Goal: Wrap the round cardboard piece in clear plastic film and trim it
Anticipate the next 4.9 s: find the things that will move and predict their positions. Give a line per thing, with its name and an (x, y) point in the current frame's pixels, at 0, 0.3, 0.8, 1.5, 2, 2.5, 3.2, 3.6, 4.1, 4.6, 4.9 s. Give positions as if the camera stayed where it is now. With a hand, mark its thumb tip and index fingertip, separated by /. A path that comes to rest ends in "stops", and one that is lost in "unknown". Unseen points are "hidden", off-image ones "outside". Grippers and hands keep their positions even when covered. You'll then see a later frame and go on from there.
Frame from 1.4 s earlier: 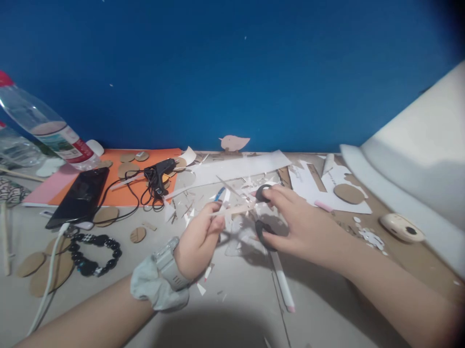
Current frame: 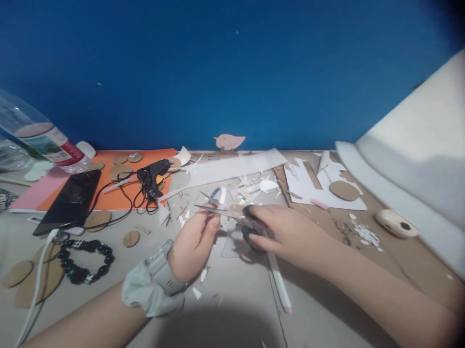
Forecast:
black-handled scissors: (238, 217) (238, 216) (238, 216) (236, 214) (242, 205) (244, 208) (244, 209) (256, 192) stops
thin roll of tape: (216, 196) (216, 195) (215, 195) (215, 196) (214, 205) (203, 205) stops
small piece of white tape: hidden hidden hidden hidden hidden hidden (223, 207) (226, 215) (233, 212) (244, 222) (246, 217)
left hand: (217, 216)/(223, 218) (216, 215)/(222, 214) (216, 215)/(223, 214) (217, 215)/(224, 209) (211, 210)/(212, 224) (202, 202)/(205, 189) (213, 211)/(217, 213) (206, 208)/(224, 213) (202, 203)/(234, 215) (210, 217)/(243, 222) (206, 208)/(246, 223)
right hand: (251, 230)/(250, 222) (251, 230)/(252, 224) (252, 230)/(255, 226) (249, 227)/(251, 225) (253, 218)/(254, 216) (257, 215)/(264, 214) (258, 218)/(263, 215) (276, 202)/(270, 199) (273, 199)/(263, 194) (252, 223)/(246, 227) (252, 223)/(248, 230)

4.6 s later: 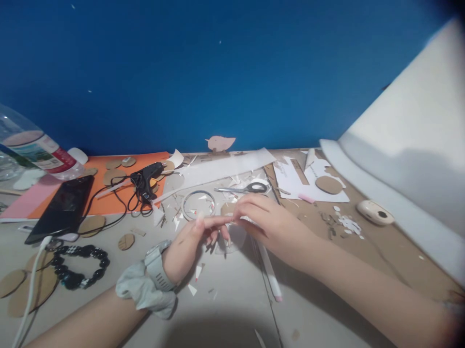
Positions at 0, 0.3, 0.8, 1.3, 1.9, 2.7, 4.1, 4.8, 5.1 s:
translucent white film cutout: (230, 241) (230, 241) (234, 234) (234, 233) (233, 232) (232, 230) (230, 236) (231, 238) (230, 241)
small piece of white tape: (234, 217) (235, 213) (238, 211) (237, 214) (242, 207) (230, 235) (229, 237) (231, 235) (232, 234)
white pen with pink tip: (268, 267) (268, 267) (268, 267) (268, 267) (268, 267) hidden (260, 277) stops
left hand: (202, 214)/(234, 218) (197, 206)/(237, 219) (233, 252)/(231, 238) (227, 237)/(228, 235) (231, 240)/(224, 238) (233, 231)/(230, 235) (230, 230)/(228, 237) (230, 230)/(228, 235) (230, 230)/(230, 231)
right hand: (242, 218)/(236, 223) (242, 218)/(238, 225) (246, 211)/(246, 217) (243, 213)/(244, 218) (245, 207)/(248, 212) unknown

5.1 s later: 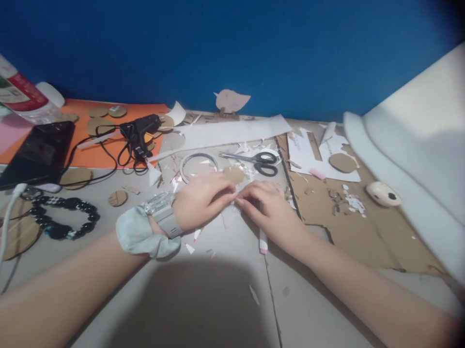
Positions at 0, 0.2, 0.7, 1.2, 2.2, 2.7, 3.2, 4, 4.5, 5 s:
right hand: (239, 199)/(239, 205) (240, 198)/(240, 205) (237, 200)/(236, 204) (238, 200)/(237, 203) (243, 212)/(233, 205) (242, 213)/(233, 206) (242, 214)/(233, 209) (243, 213)/(234, 209) (243, 213)/(235, 207) (244, 207)/(236, 202)

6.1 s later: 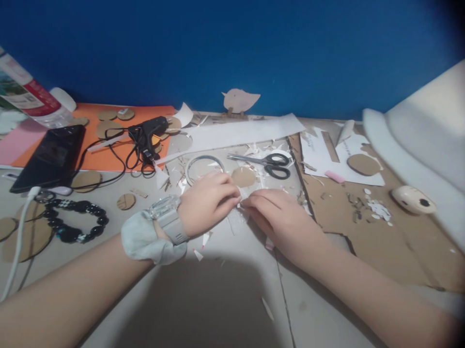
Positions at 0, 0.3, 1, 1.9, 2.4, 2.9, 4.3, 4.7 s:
right hand: (257, 213)/(245, 208) (256, 210)/(247, 209) (254, 208)/(246, 210) (246, 206)/(244, 208) (264, 225)/(242, 207) (266, 234)/(239, 212) (272, 238)/(237, 213) (262, 235)/(239, 219)

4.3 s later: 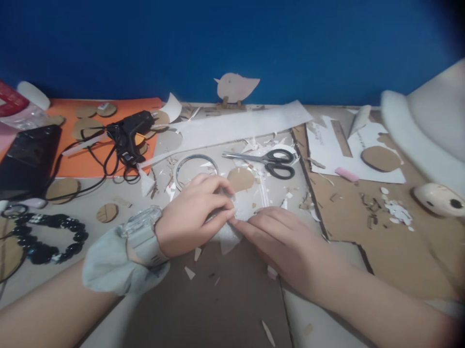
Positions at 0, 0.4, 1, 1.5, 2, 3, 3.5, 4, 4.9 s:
translucent white film cutout: (231, 233) (230, 234) (232, 234) (231, 233) (231, 233) (231, 235) (235, 241) (239, 242) (243, 214)
small piece of white tape: hidden hidden hidden hidden (233, 221) (233, 223) (237, 226) (240, 225) (253, 230)
white pen with pink tip: (273, 273) (273, 273) (273, 273) (273, 273) (273, 273) (273, 273) (263, 261) (261, 252) (261, 252)
left hand: (233, 210)/(231, 218) (233, 212)/(231, 218) (233, 212)/(231, 218) (233, 211)/(230, 219) (232, 211)/(230, 219) (234, 214)/(232, 220) (238, 216)/(239, 222) (240, 217)/(239, 220) (250, 227)/(246, 250)
right hand: (272, 250)/(232, 222) (261, 246)/(234, 228) (258, 243)/(233, 228) (254, 243)/(232, 225) (251, 240)/(233, 230) (251, 241)/(237, 233) (249, 224)/(242, 224) (250, 228)/(246, 226) (266, 227)/(261, 236)

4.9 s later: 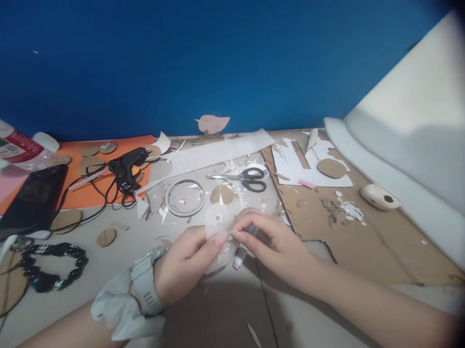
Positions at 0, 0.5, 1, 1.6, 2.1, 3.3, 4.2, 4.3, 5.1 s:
translucent white film cutout: (220, 224) (220, 225) (219, 227) (219, 226) (219, 227) (218, 219) (234, 223) (238, 221) (245, 226)
left hand: (225, 234)/(227, 256) (227, 241)/(235, 256) (229, 242)/(235, 257) (231, 245)/(240, 254) (229, 244)/(239, 252) (227, 235)/(230, 248) (232, 244)/(238, 251) (233, 244)/(237, 250) (235, 245)/(230, 261)
right hand: (235, 232)/(234, 240) (234, 236)/(237, 240) (235, 239)/(239, 242) (235, 245)/(237, 238) (238, 237)/(233, 238) (238, 235)/(232, 226) (235, 229)/(236, 234) (236, 226)/(236, 230) (248, 217)/(252, 245)

